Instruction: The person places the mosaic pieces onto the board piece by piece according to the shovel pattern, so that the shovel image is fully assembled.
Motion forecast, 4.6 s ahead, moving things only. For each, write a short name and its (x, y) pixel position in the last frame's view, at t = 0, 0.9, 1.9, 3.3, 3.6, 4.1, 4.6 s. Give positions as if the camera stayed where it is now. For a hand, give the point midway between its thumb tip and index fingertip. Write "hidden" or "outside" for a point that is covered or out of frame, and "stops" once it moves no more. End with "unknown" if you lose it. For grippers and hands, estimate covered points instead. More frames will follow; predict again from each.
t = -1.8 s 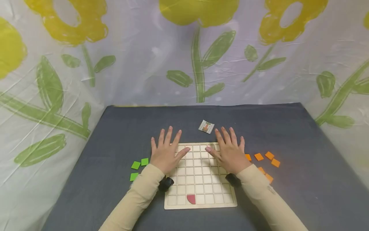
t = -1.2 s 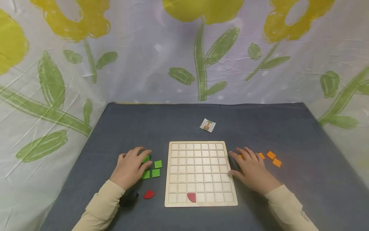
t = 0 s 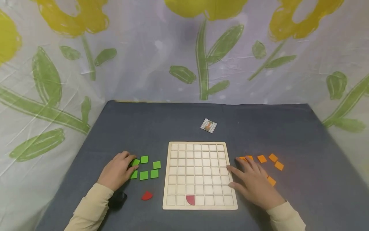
green square tile: (135, 163) (145, 150) (188, 144) (191, 147) stops
left hand: (135, 162) (143, 150) (185, 144) (188, 147) (188, 148) (187, 183) (188, 202)

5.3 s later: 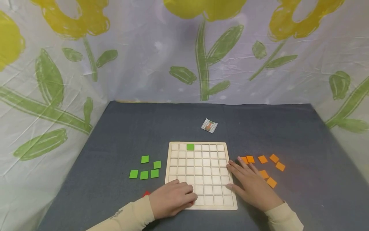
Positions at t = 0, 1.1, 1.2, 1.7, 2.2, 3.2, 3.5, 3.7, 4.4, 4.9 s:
green square tile: (145, 159) (145, 159) (145, 159) (145, 159) (145, 159) (145, 157) (148, 150) (155, 145) (182, 136) (195, 139)
left hand: (188, 202) (142, 190) (140, 190) (139, 191) (139, 170) (143, 159) (146, 151) (152, 146) (179, 137) (192, 140)

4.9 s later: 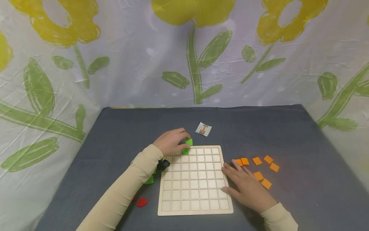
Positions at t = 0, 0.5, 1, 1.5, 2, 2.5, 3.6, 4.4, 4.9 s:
green square tile: (189, 142) (193, 150) stops
green square tile: (152, 170) (152, 170) (152, 170) (152, 170) (152, 170) (152, 170) (150, 167) (154, 160) (170, 148)
left hand: (186, 143) (190, 150) (190, 152) (190, 152) (166, 150) (140, 165) (150, 167) (153, 161) (169, 149)

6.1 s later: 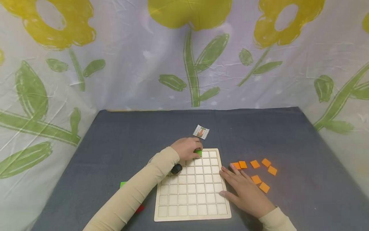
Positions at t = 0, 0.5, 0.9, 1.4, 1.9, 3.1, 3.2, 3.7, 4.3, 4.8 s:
green square tile: (123, 184) (123, 184) (123, 184) (123, 184) hidden (124, 184) (124, 184) (125, 171) (146, 160) (126, 176)
left hand: (197, 154) (195, 156) (195, 156) (193, 152) (155, 159) (124, 185) (124, 184) (126, 172) (144, 161) (126, 176)

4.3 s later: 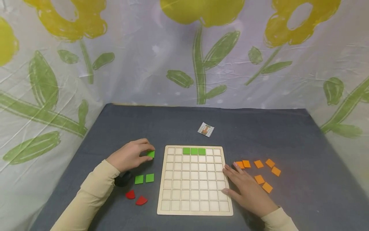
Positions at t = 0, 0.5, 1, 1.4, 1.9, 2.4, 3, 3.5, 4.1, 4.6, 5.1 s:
green square tile: (151, 155) (131, 170) stops
orange square tile: (270, 163) (270, 163) (270, 163) (270, 163) (271, 162) (269, 161) (255, 153) (221, 152) (195, 159) stops
left hand: (150, 156) (131, 170) (145, 167) (168, 174) stops
right hand: (218, 178) (218, 177) (217, 177) (241, 165) (259, 161) (259, 160) (247, 153) (215, 154) (191, 160) stops

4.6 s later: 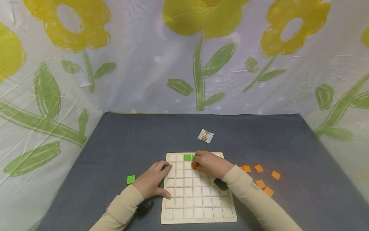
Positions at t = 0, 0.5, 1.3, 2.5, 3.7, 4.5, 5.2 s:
orange square tile: (276, 175) (276, 175) hidden (275, 174) (260, 163) (223, 160) (198, 170)
right hand: (190, 167) (192, 166) (231, 165) (263, 171) (252, 165) (215, 161) (192, 170)

